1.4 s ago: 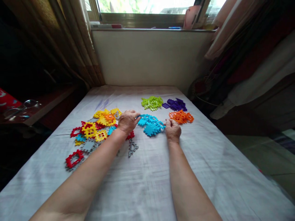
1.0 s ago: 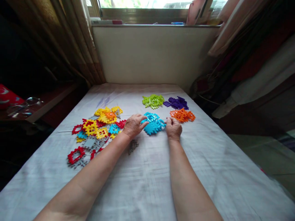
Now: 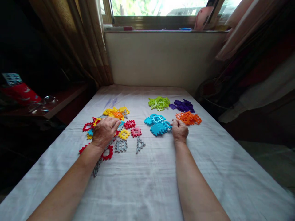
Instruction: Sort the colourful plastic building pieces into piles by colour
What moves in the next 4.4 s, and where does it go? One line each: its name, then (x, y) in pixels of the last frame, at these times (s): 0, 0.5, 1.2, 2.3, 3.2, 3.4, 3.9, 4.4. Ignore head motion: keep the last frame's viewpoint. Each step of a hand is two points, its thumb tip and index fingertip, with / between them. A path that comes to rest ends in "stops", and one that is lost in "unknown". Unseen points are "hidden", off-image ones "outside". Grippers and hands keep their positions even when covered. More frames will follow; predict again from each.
blue plastic tile: (121, 124) (157, 118) (154, 120) hidden hidden hidden hidden hidden
blue open-frame tile: (90, 133) (90, 133) (91, 132) (94, 130) (133, 121) (151, 119) hidden hidden
pile of blue tiles: (158, 124) (158, 124) (158, 124) (158, 124) (158, 124) (158, 124) (155, 123) (148, 117)
left hand: (121, 122)/(120, 124) (155, 115)/(153, 116) (97, 131)/(96, 128) (94, 132)/(94, 128) (132, 121)/(130, 118) (151, 120)/(150, 118) (138, 116)/(136, 111) (126, 120)/(127, 116)
right hand: (175, 120)/(171, 121) (175, 120)/(171, 121) (174, 120)/(171, 122) (174, 120)/(171, 122) (174, 121)/(171, 121) (174, 121)/(171, 121) (153, 126)/(161, 115) (144, 125)/(147, 115)

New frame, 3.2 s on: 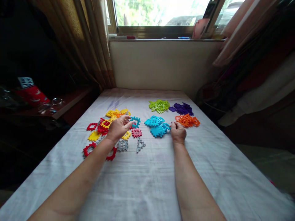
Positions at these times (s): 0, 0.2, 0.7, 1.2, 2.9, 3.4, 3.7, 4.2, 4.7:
blue open-frame tile: (135, 122) (151, 120) hidden hidden hidden hidden hidden hidden hidden
pile of blue tiles: (158, 126) (158, 126) (155, 124) (149, 119) (135, 103) stops
left hand: (133, 122)/(131, 119) (151, 122)/(150, 120) (139, 118)/(137, 113) (128, 122)/(128, 117) (130, 116)/(130, 112) (101, 132)/(99, 126) (107, 137)/(107, 130) (110, 115)/(108, 111) (127, 120)/(126, 118)
right hand: (173, 123)/(170, 123) (173, 123)/(170, 123) (153, 128)/(161, 117) (145, 127)/(148, 117) (141, 124)/(140, 121) (141, 146)/(139, 140) (142, 149)/(139, 143) (142, 148)/(140, 141) (142, 147)/(140, 141)

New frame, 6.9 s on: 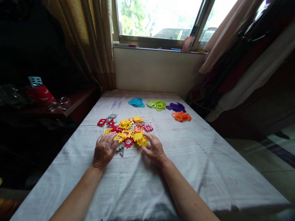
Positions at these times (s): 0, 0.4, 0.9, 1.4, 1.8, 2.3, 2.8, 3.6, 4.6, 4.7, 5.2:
yellow square frame tile: (141, 139) (150, 133) (158, 128) (158, 128) (165, 125) (167, 127) hidden hidden hidden hidden hidden
yellow lattice tile: hidden (142, 140) (142, 140) (142, 140) (142, 140) (142, 140) (163, 127) (166, 128) (166, 128) (166, 128) hidden
yellow plastic tile: hidden hidden hidden hidden hidden (131, 133) (131, 133) (129, 134) (169, 124) stops
yellow square frame tile: hidden (120, 137) (120, 137) (120, 137) (120, 137) (120, 137) (120, 137) (120, 137) (120, 137) (120, 138) (151, 123)
left hand: (118, 141)/(118, 134) (102, 135)/(104, 132) (110, 138)/(111, 132) (106, 135)/(107, 131) (106, 135)/(106, 132) (107, 136)/(107, 132) (110, 138)/(109, 133) (114, 140)/(113, 134) (117, 142)/(116, 134) (117, 142)/(116, 134) (118, 142)/(118, 137)
right hand: (143, 146)/(142, 135) (150, 137)/(153, 128) (161, 136)/(163, 128) (159, 131)/(160, 126) (162, 129)/(165, 125) (140, 145)/(141, 135) (159, 129)/(162, 125) (127, 137)/(126, 133) (138, 133)/(137, 130) (126, 139)/(126, 133) (154, 123)/(154, 122)

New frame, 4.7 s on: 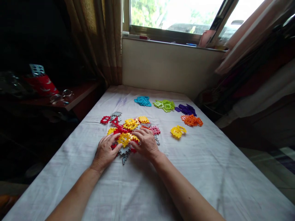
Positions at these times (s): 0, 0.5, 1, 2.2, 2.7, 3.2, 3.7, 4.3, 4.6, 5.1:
yellow square frame tile: (125, 139) (160, 125) hidden hidden hidden hidden hidden hidden hidden hidden
yellow square frame tile: hidden (130, 137) (130, 137) (176, 130) (178, 130) hidden hidden hidden hidden hidden
orange square lattice tile: (146, 131) (146, 131) (146, 131) (146, 131) (147, 130) (159, 138) (162, 139) stops
yellow lattice tile: hidden (140, 134) (140, 134) (140, 134) (140, 134) (140, 134) (140, 133) (140, 136) (142, 136) (185, 132)
left hand: (121, 143)/(121, 134) (123, 144)/(122, 137) (124, 146)/(126, 139) (116, 139)/(116, 135) (117, 139)/(117, 136) stops
right hand: (132, 141)/(132, 134) (163, 125)/(162, 124) (164, 129)/(162, 127) (185, 129)/(184, 128) (147, 134)/(145, 131) (153, 135)/(154, 137) (141, 138)/(142, 138) (139, 142)/(140, 141) (146, 137)/(141, 135) (191, 133)/(188, 129)

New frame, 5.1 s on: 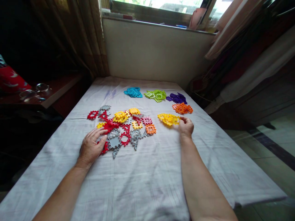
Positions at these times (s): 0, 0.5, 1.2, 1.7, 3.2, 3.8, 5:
yellow square frame tile: (137, 125) (137, 125) (136, 126) (138, 130) (178, 124) stops
solid yellow square tile: (134, 111) (134, 111) (134, 111) (134, 111) (134, 111) (141, 107) (166, 116)
left hand: (105, 136)/(107, 131) (105, 136)/(107, 132) (105, 135)/(108, 131) (105, 135)/(107, 131) (99, 132)/(101, 128) (96, 130)/(98, 126) (97, 129)/(98, 126)
right hand: (180, 120)/(178, 117) (176, 120)/(173, 117) (140, 130)/(138, 129) (138, 133)/(138, 133) (141, 115)/(142, 112) (140, 109)/(143, 106) (129, 114)/(132, 112)

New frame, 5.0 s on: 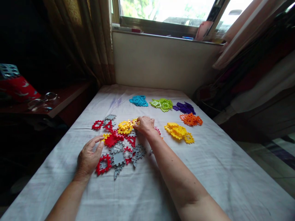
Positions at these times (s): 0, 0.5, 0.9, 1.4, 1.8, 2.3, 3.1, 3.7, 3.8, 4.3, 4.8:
yellow plastic tile: (136, 122) (180, 124) (174, 126) (174, 128) hidden hidden hidden hidden hidden hidden hidden
yellow lattice tile: (125, 126) (125, 126) (125, 126) (124, 126) (142, 122) (176, 129) hidden hidden hidden hidden hidden
solid yellow square tile: (106, 138) (106, 138) (106, 138) (106, 138) (106, 138) (104, 137) (101, 133) (163, 128) stops
left hand: (102, 143)/(104, 139) (102, 143)/(103, 139) (101, 143)/(103, 139) (101, 143)/(101, 138) (102, 144)/(100, 136) (104, 142)/(99, 134) (106, 138)/(98, 134) (170, 133)/(162, 127) (171, 134)/(163, 126) (130, 127)/(123, 121) (121, 131)/(116, 126)
right hand: (135, 125)/(138, 122) (177, 126)/(179, 124) (169, 125)/(170, 122) (123, 129)/(126, 125) (142, 126)/(143, 120) (178, 134)/(181, 127) (197, 129)/(195, 125) (192, 129)/(189, 126) (192, 129)/(189, 126) (190, 130)/(187, 127) (189, 130)/(186, 127)

